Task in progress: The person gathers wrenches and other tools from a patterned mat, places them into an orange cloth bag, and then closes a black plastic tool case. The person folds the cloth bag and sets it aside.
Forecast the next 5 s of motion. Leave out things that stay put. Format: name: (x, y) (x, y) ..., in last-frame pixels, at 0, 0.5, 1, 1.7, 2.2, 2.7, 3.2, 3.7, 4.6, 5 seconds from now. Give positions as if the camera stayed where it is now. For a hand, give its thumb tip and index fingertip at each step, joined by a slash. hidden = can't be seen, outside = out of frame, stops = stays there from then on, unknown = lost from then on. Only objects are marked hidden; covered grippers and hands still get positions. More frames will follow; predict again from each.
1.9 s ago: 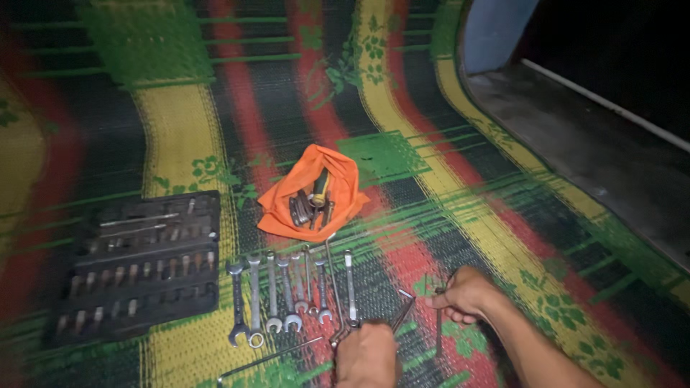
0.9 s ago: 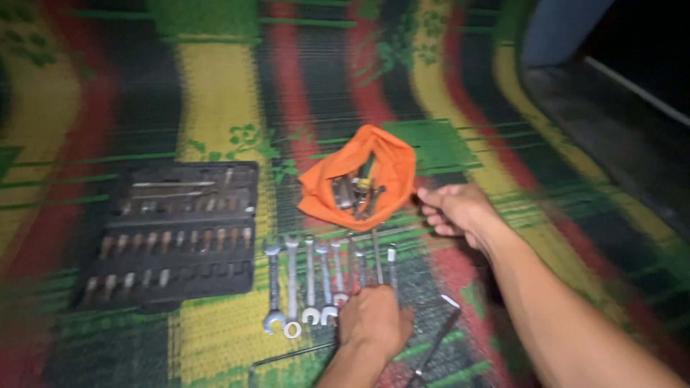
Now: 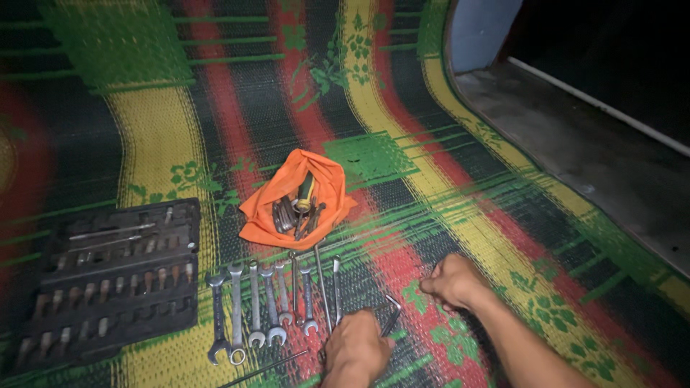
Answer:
small socket bit: hidden (409, 273) (294, 267) (116, 325) (119, 323) (121, 322) stops
thin long hex key: hidden hidden hidden hidden hidden hidden hidden (428, 282) (354, 301) (362, 351)
left hand: (391, 344)/(374, 335) (375, 342)/(363, 330) (215, 302)/(225, 295) (100, 331)/(91, 329) (96, 326)/(79, 332) (105, 323)/(85, 313) (262, 309)/(255, 302) (380, 341)/(363, 325) (355, 367)/(352, 351) (350, 363)/(346, 353)
right hand: (422, 286)/(435, 292) (413, 267)/(412, 274) (291, 264)/(291, 262) (94, 339)/(104, 332) (117, 336)/(116, 330) (218, 292)/(223, 284) (401, 279)/(399, 280) (423, 291)/(434, 291) (378, 293)/(374, 298) (397, 306)/(396, 303)

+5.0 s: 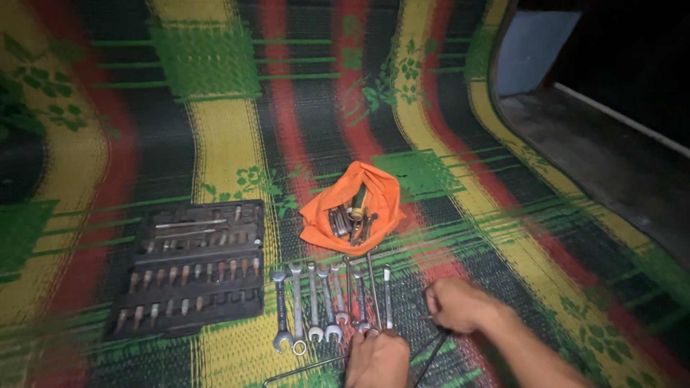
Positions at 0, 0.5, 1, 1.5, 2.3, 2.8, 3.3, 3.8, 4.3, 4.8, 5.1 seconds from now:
long dark ring wrench: (374, 295) (374, 295) (374, 295) (382, 311) (406, 315) (403, 311) (413, 309) stops
long dark hex key: (309, 366) (309, 366) (309, 366) (309, 366) (309, 366) (309, 366) (351, 361) (379, 360) (394, 346) (373, 351) (370, 348)
short hex key: hidden hidden hidden hidden hidden hidden hidden hidden (447, 313) (406, 297) (379, 300)
left hand: (398, 369)/(394, 359) (347, 287)/(347, 290) (339, 296)/(332, 289) (341, 303)/(332, 290) (334, 298)/(335, 289) (345, 321)/(335, 304) (343, 367)/(346, 359) (391, 311)/(385, 313) (388, 312)/(383, 308) (385, 317)/(378, 324) (384, 311)/(382, 316)
right hand: (446, 320)/(445, 316) (400, 299)/(401, 297) (373, 228)/(378, 235) (375, 300)/(387, 303) (369, 287)/(389, 280) (372, 304)/(388, 302) (422, 305)/(430, 308) (441, 347)/(437, 333) (442, 332)/(442, 324) (406, 298)/(407, 301) (381, 296)/(378, 298)

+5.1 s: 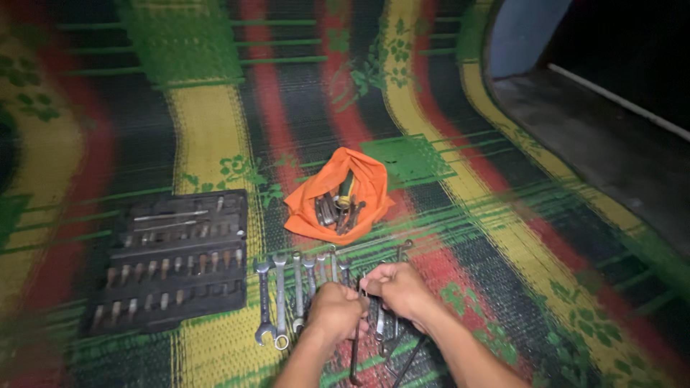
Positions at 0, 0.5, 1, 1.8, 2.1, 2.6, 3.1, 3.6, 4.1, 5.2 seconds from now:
long dark hex key: (356, 336) (343, 280) (332, 248) (332, 283) (353, 298) (364, 308) (366, 307) (356, 318) (359, 315) (364, 296)
thin long hex key: (400, 343) (400, 343) (400, 343) (400, 343) (400, 343) (400, 343) (402, 340) (404, 336) (403, 340) (377, 301)
short hex key: (363, 289) (356, 263) (336, 235) (332, 260) hidden hidden hidden hidden hidden hidden
left hand: (368, 300)/(366, 305) (321, 263)/(326, 258) (322, 252)/(333, 256) (334, 241)/(345, 248) (370, 255)/(373, 264) (367, 258)/(380, 263) (365, 249)/(372, 256) (350, 256)/(358, 263) (353, 263)/(357, 264) (347, 253)/(356, 253)
right hand: (366, 285)/(363, 287) (358, 261)/(350, 260) (334, 245)/(331, 244) (343, 265)/(342, 258) (406, 284)/(406, 281) (435, 294)/(423, 285) (376, 261)/(376, 256) (416, 325)/(409, 309) (417, 332)/(410, 324) (370, 285)/(364, 278)

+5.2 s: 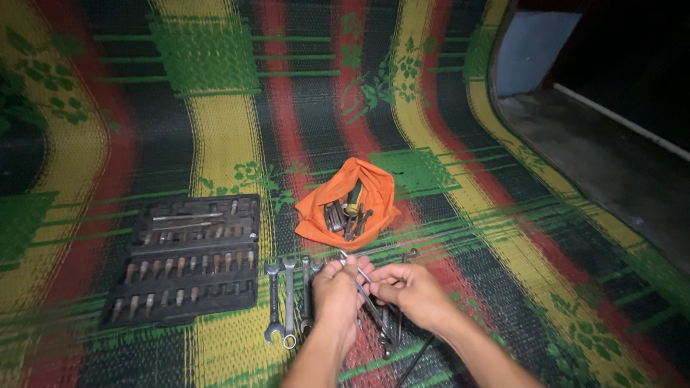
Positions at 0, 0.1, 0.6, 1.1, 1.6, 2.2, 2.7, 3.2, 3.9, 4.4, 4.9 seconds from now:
long dark hex key: (367, 299) (366, 300) (362, 314) (362, 308) (341, 309) (328, 309) (283, 298) (259, 297) (190, 256) (149, 277) (154, 279)
large hex key with shiny tip: (415, 361) (415, 361) (417, 354) (395, 319) (346, 309) (329, 311) (283, 301) (258, 300) (189, 259) (150, 279) (154, 282)
thin long hex key: (379, 304) (375, 303) (367, 319) (363, 310) (346, 308) (334, 309) (293, 297) (273, 297) (206, 258) (167, 278) (171, 281)
left hand: (352, 258)/(360, 258) (348, 254)/(357, 254) (350, 255)/(364, 268) (366, 259)/(373, 268) (346, 261)/(354, 270) (325, 258)/(335, 264) (256, 244)/(268, 247) (238, 234)/(252, 237) (111, 278)/(109, 251) (112, 293)/(113, 263) (114, 288)/(112, 264)
right hand: (373, 289)/(367, 283) (371, 295)/(366, 291) (435, 315)/(462, 326) (405, 271)/(414, 278) (353, 261)/(353, 264) (333, 261)/(326, 254) (266, 274)/(262, 283) (242, 261)/(235, 268) (177, 268)/(178, 267) (144, 286)/(144, 282) (160, 283)/(159, 275)

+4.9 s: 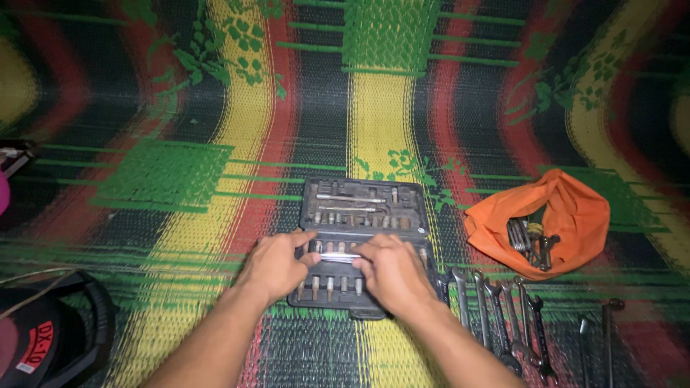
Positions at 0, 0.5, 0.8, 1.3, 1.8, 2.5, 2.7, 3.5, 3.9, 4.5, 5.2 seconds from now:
long dark hex key: (350, 257) (350, 255) (352, 261) (352, 265) (353, 265) (367, 263) (363, 266) (365, 260) (369, 259) (369, 258) (374, 264)
large hex key with shiny tip: (353, 260) (352, 260) (354, 265) (350, 274) (351, 296) (361, 294) (357, 293) (353, 292) (356, 292) (365, 295) (365, 295)
thin long hex key: (351, 259) (351, 258) (352, 263) (350, 272) (351, 274) (363, 271) (360, 276) (356, 276) (358, 275) (359, 274) (363, 283)
left hand: (316, 256)/(311, 231) (319, 245)/(311, 229) (319, 259)/(308, 242) (323, 257)/(309, 247) (319, 250)/(309, 243) (329, 244)/(310, 242) (328, 249)/(310, 240) (335, 251)/(312, 242) (340, 256)/(311, 241) (344, 258)/(311, 242) (333, 259)/(302, 234)
right hand: (358, 262)/(356, 253) (381, 257)/(385, 248) (386, 260)/(385, 254) (384, 268)/(383, 265) (388, 293)/(389, 294) (396, 281)/(400, 270) (402, 281)/(400, 272) (389, 278)/(387, 268) (391, 279)/(389, 267) (393, 277)/(392, 264) (426, 294)/(423, 272)

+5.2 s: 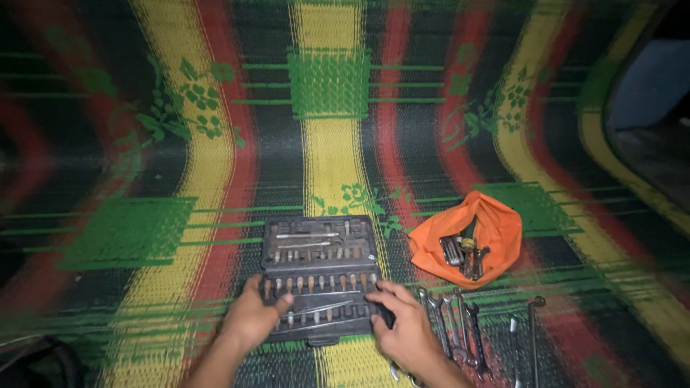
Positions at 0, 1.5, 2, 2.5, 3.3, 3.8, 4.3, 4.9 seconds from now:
long dark hex key: (323, 294) (323, 294) (323, 294) (315, 297) (308, 244) (310, 239) (316, 240) (317, 239)
short hex key: hidden hidden hidden hidden (309, 313) (309, 313) (321, 316) (319, 243)
left hand: (290, 296)/(261, 275) (306, 269)/(288, 244) (307, 272)/(288, 247) (268, 300)/(279, 281) (267, 248)/(273, 238) (291, 256)/(285, 247) (289, 265)/(294, 257) (292, 253)/(299, 244)
right hand: (374, 317)/(370, 297) (349, 281)/(343, 251) (346, 278)/(341, 250) (350, 302)/(348, 294) (348, 242)/(346, 245) (339, 239)/(343, 236) (337, 315)/(339, 302) (339, 242)/(338, 237)

